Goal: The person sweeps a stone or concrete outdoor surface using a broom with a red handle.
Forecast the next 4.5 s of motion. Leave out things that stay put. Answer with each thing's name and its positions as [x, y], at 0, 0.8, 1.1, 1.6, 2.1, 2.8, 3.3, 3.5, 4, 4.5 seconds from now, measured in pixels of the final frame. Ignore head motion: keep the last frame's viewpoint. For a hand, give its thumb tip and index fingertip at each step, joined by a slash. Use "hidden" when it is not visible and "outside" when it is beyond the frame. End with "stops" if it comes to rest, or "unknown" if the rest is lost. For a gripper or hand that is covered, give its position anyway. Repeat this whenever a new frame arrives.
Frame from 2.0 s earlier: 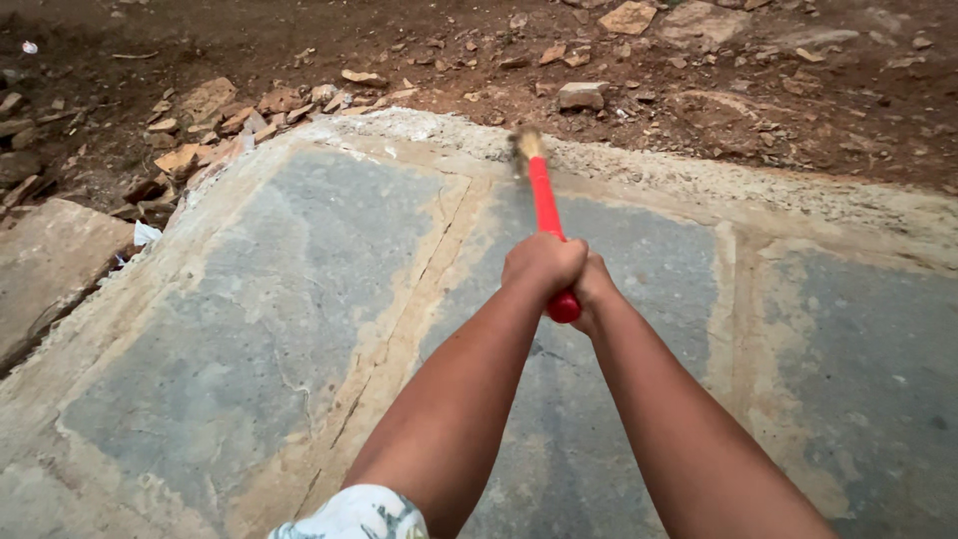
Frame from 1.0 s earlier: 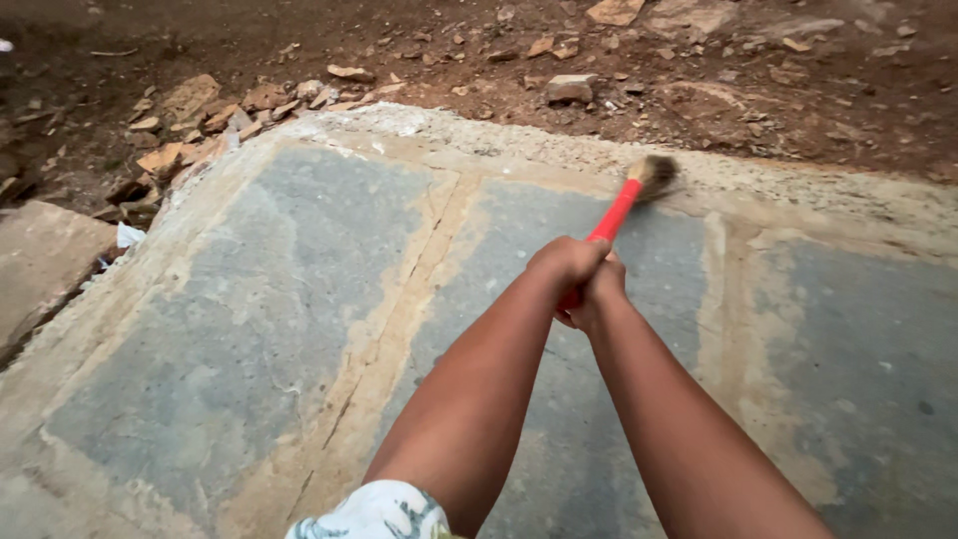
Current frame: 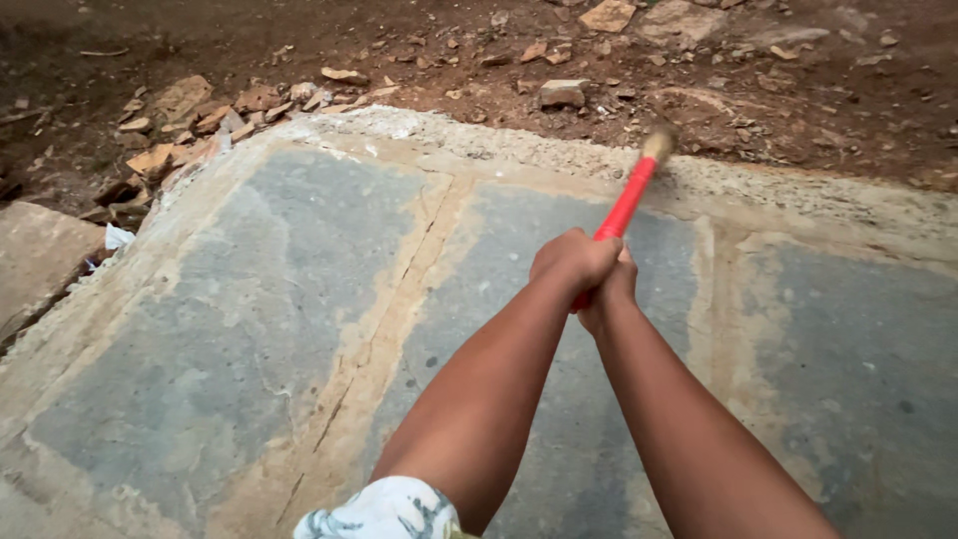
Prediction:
red-handled broom: [624, 205] [567, 212] [530, 210] [625, 196] [624, 223] [516, 213] [625, 201] [644, 235] [557, 216] [539, 200]
left hand: [615, 244]/[591, 256] [583, 251]/[565, 271] [574, 253]/[555, 280] [625, 240]/[601, 265] [624, 248]/[602, 268] [579, 263]/[562, 299] [617, 242]/[589, 260] [625, 254]/[597, 275] [592, 253]/[568, 278] [589, 255]/[566, 283]
right hand: [617, 242]/[594, 242] [567, 249]/[547, 261] [545, 248]/[534, 261] [619, 234]/[590, 245] [616, 250]/[586, 258] [543, 258]/[532, 272] [615, 236]/[585, 245] [620, 253]/[596, 255] [564, 253]/[549, 264] [554, 249]/[542, 239]

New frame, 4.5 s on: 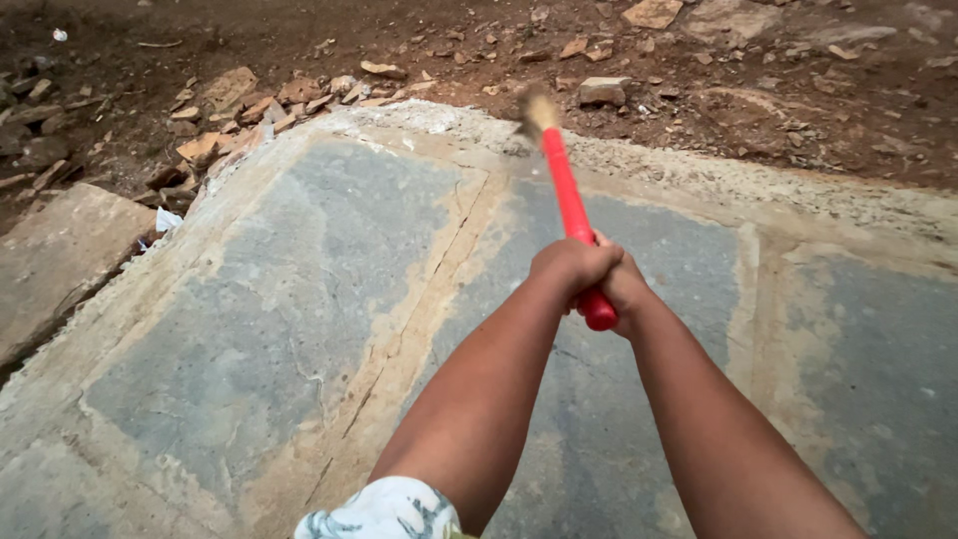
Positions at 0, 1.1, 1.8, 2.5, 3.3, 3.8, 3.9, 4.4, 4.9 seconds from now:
red-handled broom: [569, 195] [663, 236] [599, 220] [630, 206] [571, 201] [560, 174] [543, 172] [441, 189] [402, 187]
left hand: [617, 251]/[592, 280] [657, 264]/[636, 281] [629, 272]/[609, 269] [636, 258]/[604, 237] [616, 247]/[592, 238] [576, 209]/[570, 218] [567, 212]/[566, 223] [500, 205]/[501, 215] [455, 209]/[457, 223]
right hand: [581, 245]/[569, 234] [642, 261]/[613, 269] [605, 255]/[573, 254] [630, 247]/[605, 243] [585, 234]/[562, 240] [565, 247]/[561, 215] [549, 245]/[546, 213] [484, 252]/[474, 229] [447, 256]/[438, 232]

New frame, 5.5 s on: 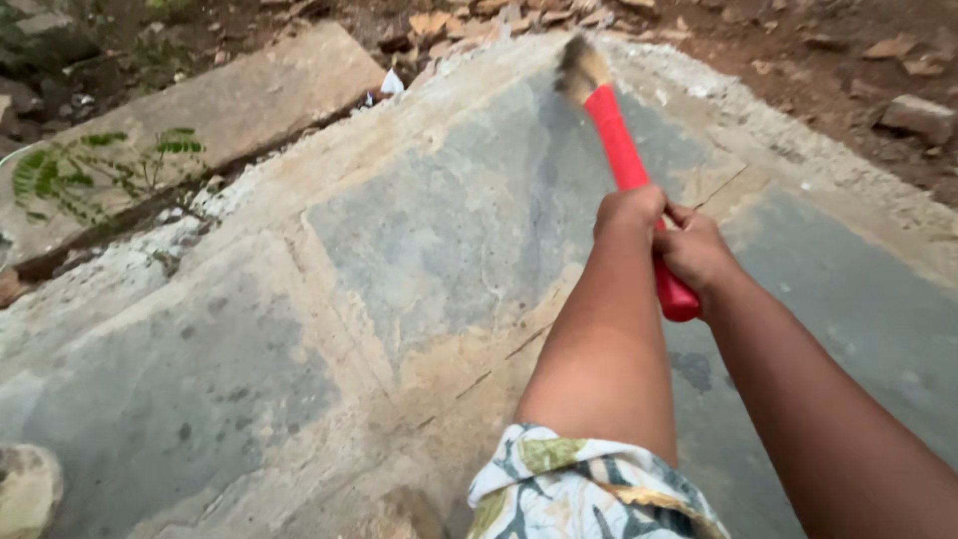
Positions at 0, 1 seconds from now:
red-handled broom: [624, 157] [585, 160]
left hand: [656, 201]/[647, 209] [616, 197]/[603, 206]
right hand: [642, 229]/[644, 196] [600, 221]/[591, 210]

